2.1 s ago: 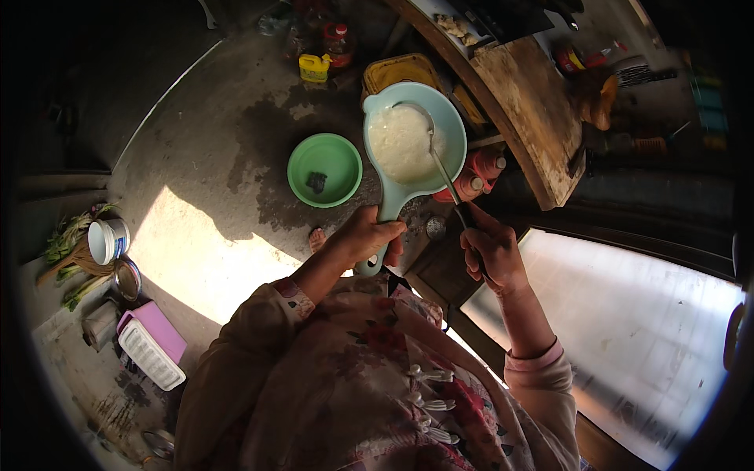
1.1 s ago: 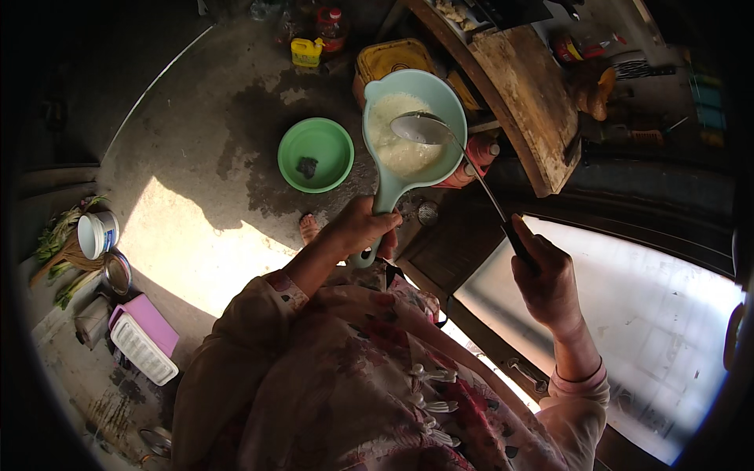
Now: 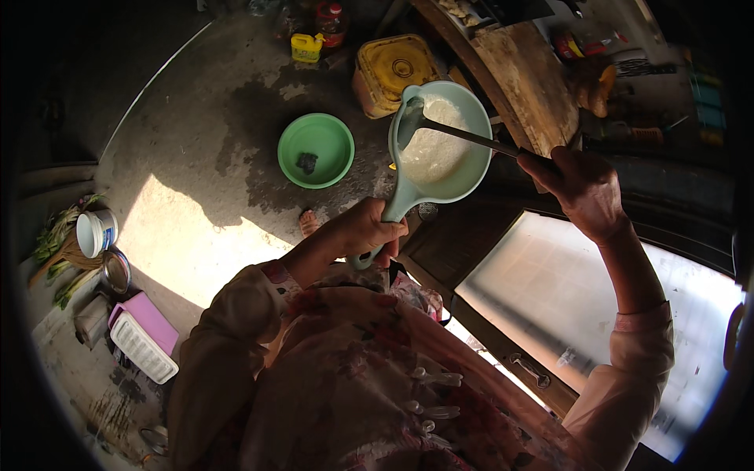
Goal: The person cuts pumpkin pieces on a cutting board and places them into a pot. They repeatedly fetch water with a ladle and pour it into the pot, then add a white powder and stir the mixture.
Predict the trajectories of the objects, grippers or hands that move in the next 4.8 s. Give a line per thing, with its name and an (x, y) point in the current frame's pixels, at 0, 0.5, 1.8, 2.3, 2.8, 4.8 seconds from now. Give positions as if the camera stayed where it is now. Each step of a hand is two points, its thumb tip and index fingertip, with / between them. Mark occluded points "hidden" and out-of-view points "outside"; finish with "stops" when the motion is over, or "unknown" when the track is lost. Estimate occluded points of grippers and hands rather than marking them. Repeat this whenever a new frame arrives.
light blue plastic water scoop: (439, 144) (437, 137) (444, 137) (446, 148) (448, 152) (551, 103)
metal ladle with black handle: (477, 139) (486, 179) (476, 187) (504, 179) (489, 148) (574, 143)
left hand: (405, 230)/(402, 234) (409, 219)/(408, 225) (407, 220)/(404, 230) (401, 231)/(401, 235) (402, 230)/(398, 234) (548, 149)/(544, 157)
right hand: (554, 173)/(530, 154) (534, 240)/(530, 211) (501, 271)/(504, 224) (544, 242)/(536, 208) (560, 183)/(534, 166) (543, 174)/(515, 172)

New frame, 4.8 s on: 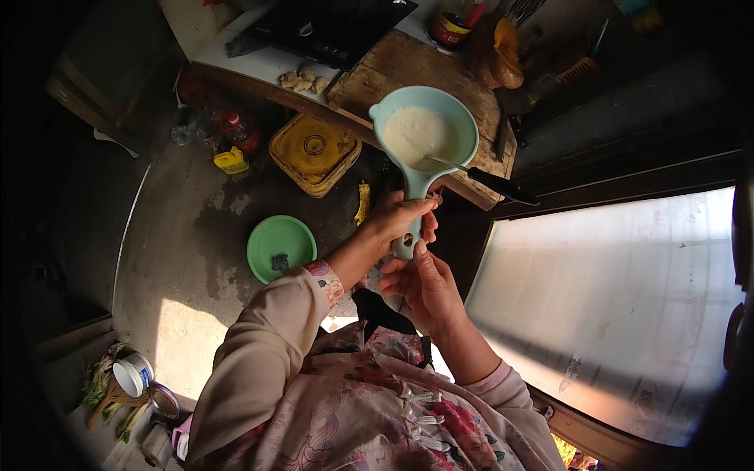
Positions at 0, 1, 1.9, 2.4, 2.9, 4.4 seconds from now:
light blue plastic water scoop: (424, 133) (412, 59) (412, 59) hidden hidden hidden
left hand: (431, 200)/(435, 208) (261, 248)/(255, 239) (115, 357)/(118, 354) (106, 366)/(108, 366) (46, 272)/(48, 275) (31, 211)/(34, 214)
right hand: (423, 246)/(397, 254) (422, 215)/(410, 225) (179, 276)/(192, 273) (93, 226)/(99, 227) (77, 181)/(79, 183) unknown

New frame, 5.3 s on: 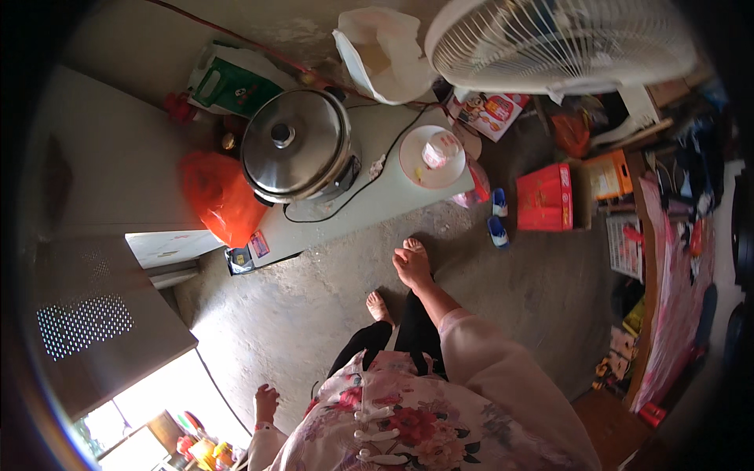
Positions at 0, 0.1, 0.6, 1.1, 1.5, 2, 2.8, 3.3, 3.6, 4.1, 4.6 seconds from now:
red cardboard gift box with handles: (551, 197) (551, 197) (551, 197) (551, 197) (551, 197) (551, 197) (551, 197) (551, 197) (551, 197) (550, 204) (563, 255)
left hand: (275, 390)/(269, 383) (294, 391)/(289, 384) (329, 374)/(322, 367) (326, 388)/(318, 381) (310, 363)/(304, 354) (326, 338)/(321, 325) (435, 304)/(431, 291) (382, 363)/(381, 351) (384, 350)/(377, 337) (502, 341)/(501, 330) (500, 307)/(495, 294)
right hand: (392, 257)/(396, 254) (390, 241)/(393, 236) (375, 195)/(373, 179) (362, 199)/(361, 183) (418, 258)/(421, 247) (485, 341)/(485, 341) (522, 298)/(520, 295) (509, 314)/(509, 311) (545, 282)/(546, 283) (565, 236)/(564, 236) (589, 280)/(590, 282)

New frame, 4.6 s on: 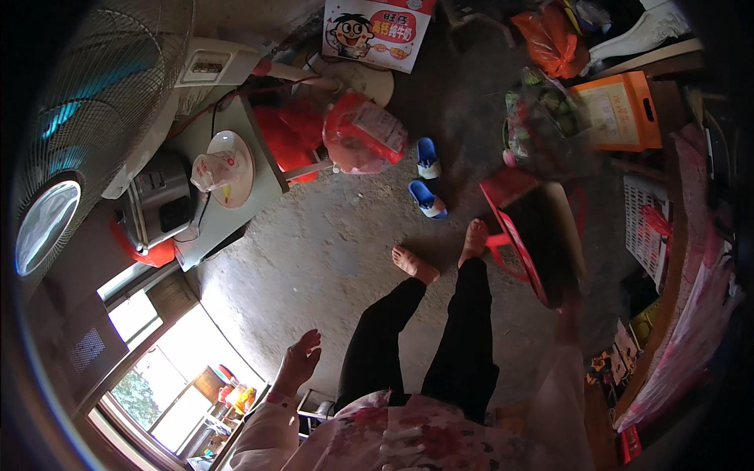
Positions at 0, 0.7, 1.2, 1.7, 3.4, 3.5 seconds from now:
red cardboard gift box with handles: (533, 235) (514, 259) stops
yellow power strip with red cord: hidden hidden (302, 52) (303, 58) (320, 41) (326, 40)
left hand: (317, 349)/(315, 331) (331, 299)/(323, 288) (349, 279)/(329, 265) (350, 273)/(323, 269) (324, 265)/(308, 248) (323, 265)/(308, 247)
right hand: (565, 284)/(569, 284) (439, 96)/(438, 82) (324, 70)/(327, 64) (308, 57)/(310, 49) (336, 57)/(345, 60) (342, 58)/(351, 63)

